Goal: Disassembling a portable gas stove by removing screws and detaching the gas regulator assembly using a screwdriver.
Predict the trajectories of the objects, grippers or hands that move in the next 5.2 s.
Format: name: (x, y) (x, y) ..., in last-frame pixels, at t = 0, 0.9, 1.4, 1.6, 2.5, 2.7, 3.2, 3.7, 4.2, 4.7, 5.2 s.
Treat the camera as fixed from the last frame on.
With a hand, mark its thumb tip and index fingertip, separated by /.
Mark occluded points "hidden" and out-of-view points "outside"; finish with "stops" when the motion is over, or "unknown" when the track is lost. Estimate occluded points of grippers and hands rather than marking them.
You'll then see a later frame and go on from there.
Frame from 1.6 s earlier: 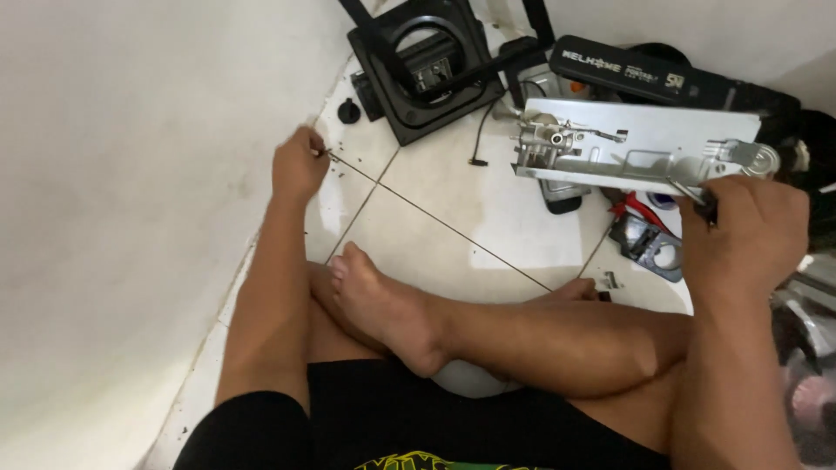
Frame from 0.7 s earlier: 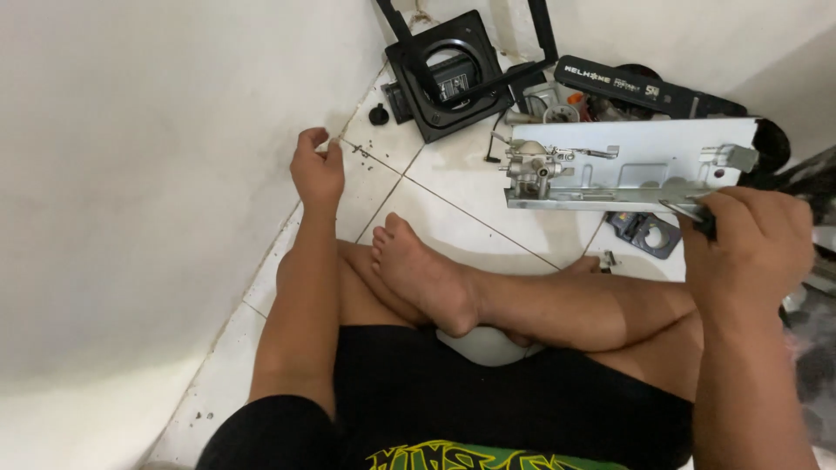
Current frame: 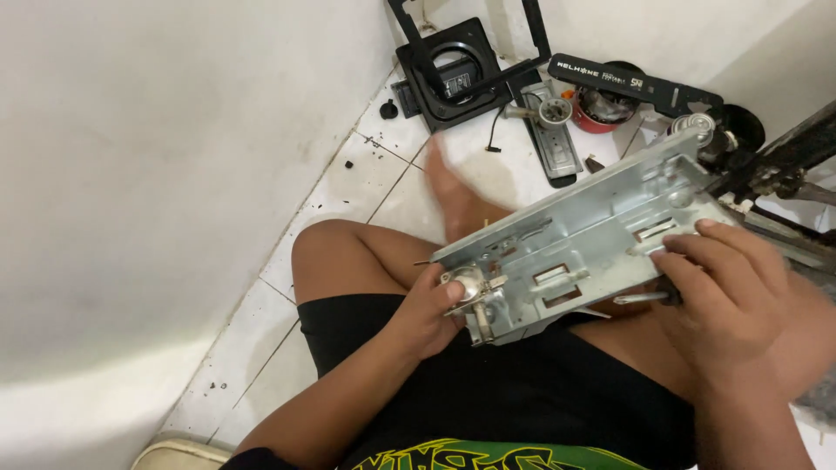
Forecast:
silver metal stove chassis with gas regulator: (581, 245) (469, 176) (531, 201) (539, 205) (552, 205) (549, 207) (542, 216) (544, 223) (542, 230) (557, 238) (615, 216)
black-handled screwdriver: (664, 296) (629, 286) (580, 245) (585, 241) (591, 243) (587, 246) (587, 244) (586, 249) (583, 260) (599, 273) (672, 268)
left hand: (456, 286)/(479, 260) (415, 259)/(402, 222) (468, 293)/(447, 240) (438, 313)/(462, 240) (422, 275)/(449, 260) (443, 289)/(453, 268) (446, 324)/(471, 287) (457, 335)/(473, 296) (451, 328)/(475, 288) (448, 347)/(478, 301) (461, 369)/(509, 276)
right hand: (663, 271)/(660, 254) (590, 274)/(593, 244) (555, 240)/(557, 215) (561, 234)/(566, 222) (564, 240)/(564, 221) (562, 245)/(558, 225) (564, 249)/(560, 229) (564, 253)/(558, 240) (558, 265)/(558, 236) (574, 281)/(572, 262) (634, 272)/(641, 224)

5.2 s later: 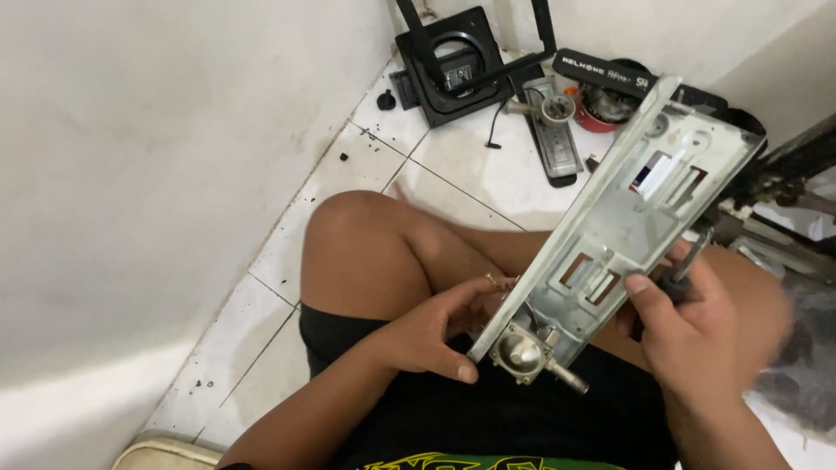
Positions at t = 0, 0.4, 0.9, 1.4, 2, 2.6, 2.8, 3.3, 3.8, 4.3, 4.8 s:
silver metal stove chassis with gas regulator: (620, 228) (558, 101) (486, 73) (471, 91) (474, 98) (445, 107) (450, 99) (451, 90) (463, 113) (463, 116) (450, 107)
black-handled screwdriver: (674, 281) (621, 118) (552, 107) (523, 118) (550, 125) (535, 113) (523, 122) (536, 107) (541, 118) (548, 126) (541, 134)
left hand: (466, 378)/(513, 285) (471, 142)/(499, 116) (459, 61)/(455, 85) (443, 78)/(434, 106) (443, 94)/(439, 109) (409, 86)/(429, 119) (411, 70)/(439, 103) (407, 57)/(451, 85) (413, 65)/(447, 102) (415, 75)/(446, 110) (444, 86)/(428, 110)
right hand: (636, 284)/(643, 237) (595, 135)/(591, 101) (548, 125)/(547, 97) (528, 126)/(527, 102) (539, 133)/(533, 117) (532, 131)/(535, 101) (521, 130)/(520, 105) (530, 118)/(530, 95) (531, 129)/(531, 106) (541, 134)/(532, 121) (529, 142)/(523, 129)

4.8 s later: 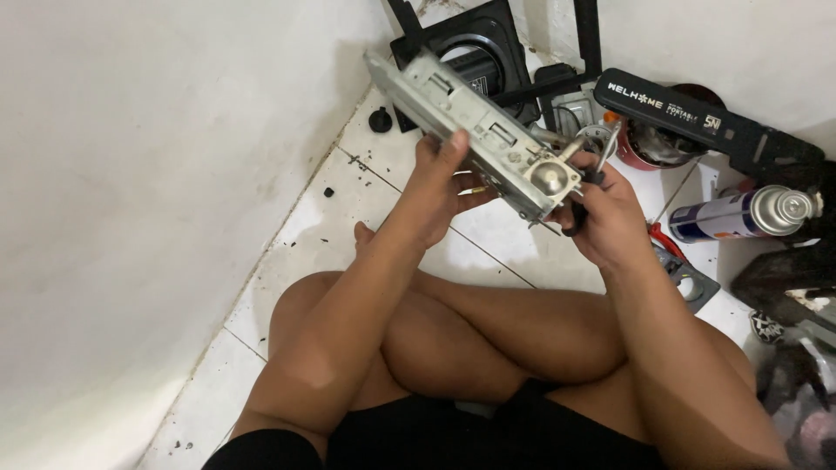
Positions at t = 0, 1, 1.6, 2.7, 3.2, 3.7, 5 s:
silver metal stove chassis with gas regulator: (473, 134) (479, 112) (449, 111) (430, 126) (434, 130) (431, 128) (546, 144)
black-handled screwdriver: (593, 176) (605, 174) (580, 203) (551, 271) (547, 270) (552, 265) (598, 196)
left hand: (462, 129)/(445, 129) (499, 159)/(447, 105) (427, 126)/(453, 123) (384, 134)/(461, 117) (384, 135)/(464, 121) (381, 130)/(460, 118) (484, 158)/(497, 137)
right hand: (575, 184)/(570, 165) (575, 176)/(581, 167) (540, 216)/(546, 182) (501, 266)/(510, 229) (499, 270)/(500, 220) (498, 253)/(502, 229) (564, 189)/(565, 166)

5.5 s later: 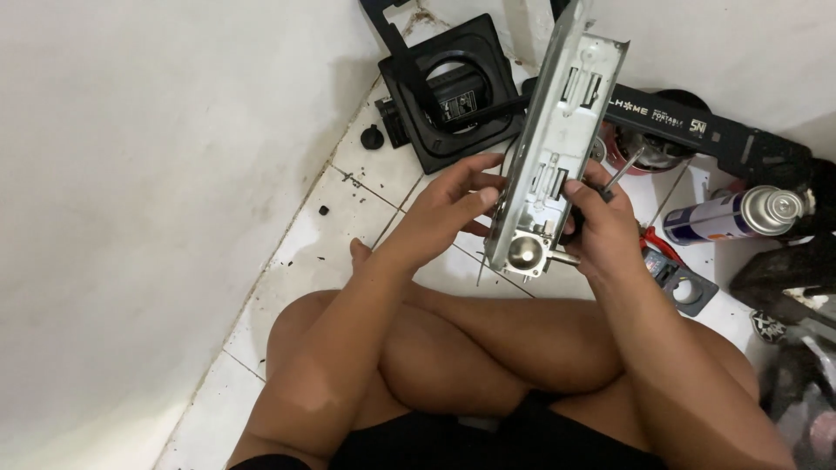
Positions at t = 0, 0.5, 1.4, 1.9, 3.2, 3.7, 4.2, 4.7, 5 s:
silver metal stove chassis with gas regulator: (558, 146) (567, 132) (574, 133) (563, 135) (512, 125) (492, 121) (465, 110) (503, 115) (508, 115)
black-handled screwdriver: (605, 195) (613, 200) (608, 205) (601, 200) hidden (586, 189) (590, 188) (561, 214) (558, 225)
left hand: (495, 191)/(502, 159) (479, 170)/(486, 157) (469, 165)/(487, 161) (488, 204)/(499, 167) (477, 183)/(474, 156) (458, 176)/(457, 155) (438, 167)/(447, 151) (468, 187)/(464, 149) (471, 189)/(468, 147)
right hand: (576, 188)/(573, 170) (575, 188)/(586, 161) (571, 191)/(584, 164) (565, 194)/(572, 167) outside/(690, 325) (588, 218)/(584, 175) (594, 203)/(619, 188) (575, 229)/(585, 199) (576, 238)/(582, 206)

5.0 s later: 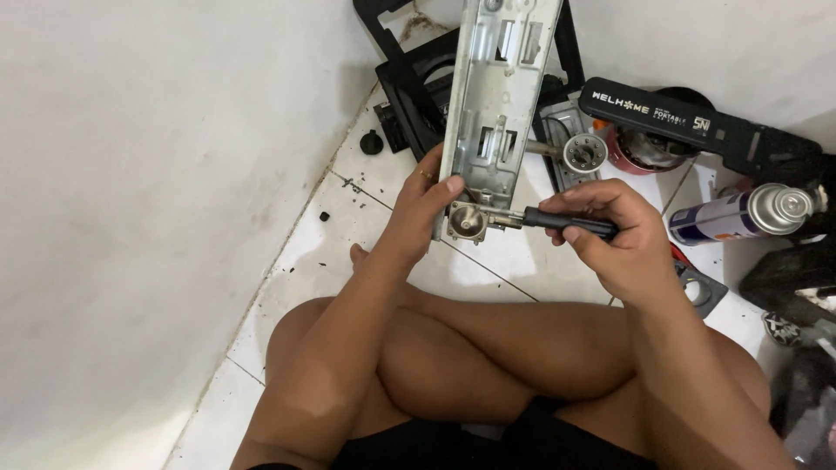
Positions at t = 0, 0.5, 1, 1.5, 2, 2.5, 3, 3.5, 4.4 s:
silver metal stove chassis with gas regulator: (496, 111) (491, 106) (487, 114) (535, 123) (564, 143) (557, 149) (570, 159) (514, 165) (498, 156)
black-handled screwdriver: (549, 219) (583, 186) (597, 178) (596, 188) (593, 183) (595, 186) (582, 190) (568, 194) (538, 205)
left hand: (460, 185)/(458, 144) (444, 183)/(464, 156) (432, 185)/(455, 187) (477, 223)/(477, 158) (523, 265)/(498, 177) (498, 252)/(498, 181) (469, 230)/(496, 172) (507, 228)/(472, 144) (402, 388)/(403, 395)
right hand: (567, 232)/(572, 200) (614, 206)/(624, 170) (606, 212)/(620, 154) (556, 204)/(569, 175) (553, 193)/(573, 182) (564, 194)/(576, 187) (613, 214)/(565, 175) (525, 224)/(552, 167) (499, 232)/(532, 171)

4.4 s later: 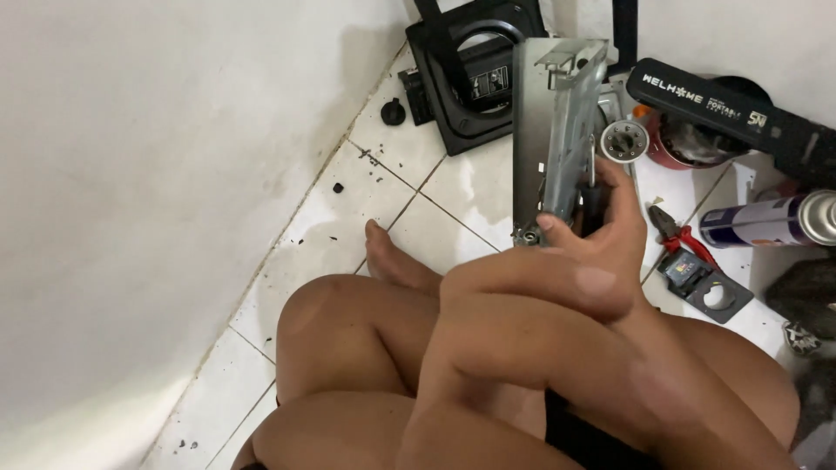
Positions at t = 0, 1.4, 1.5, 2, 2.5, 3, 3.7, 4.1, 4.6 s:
silver metal stove chassis with gas regulator: (555, 141) (550, 156) (538, 155) (521, 165) (515, 162) (513, 162) (507, 159) (496, 149) (482, 148)
black-handled screwdriver: (592, 198) (592, 196) (605, 195) (601, 178) (624, 167) (619, 175) (631, 174) (642, 164) (598, 192)
left hand: (604, 436)/(589, 440) (525, 169)/(536, 161) (511, 162)/(524, 154) (490, 154)/(502, 153) (488, 155)/(504, 151) (486, 155)/(502, 152) (483, 141)/(502, 149) (474, 142)/(495, 141) (474, 141)/(470, 141)
right hand: (544, 223)/(590, 162) (548, 207)/(598, 159) (568, 201)/(607, 161) (600, 195)/(622, 161) (637, 186)/(676, 158) (632, 190)/(666, 179) (729, 175)/(667, 159) (686, 172)/(673, 161) (636, 189)/(619, 178)

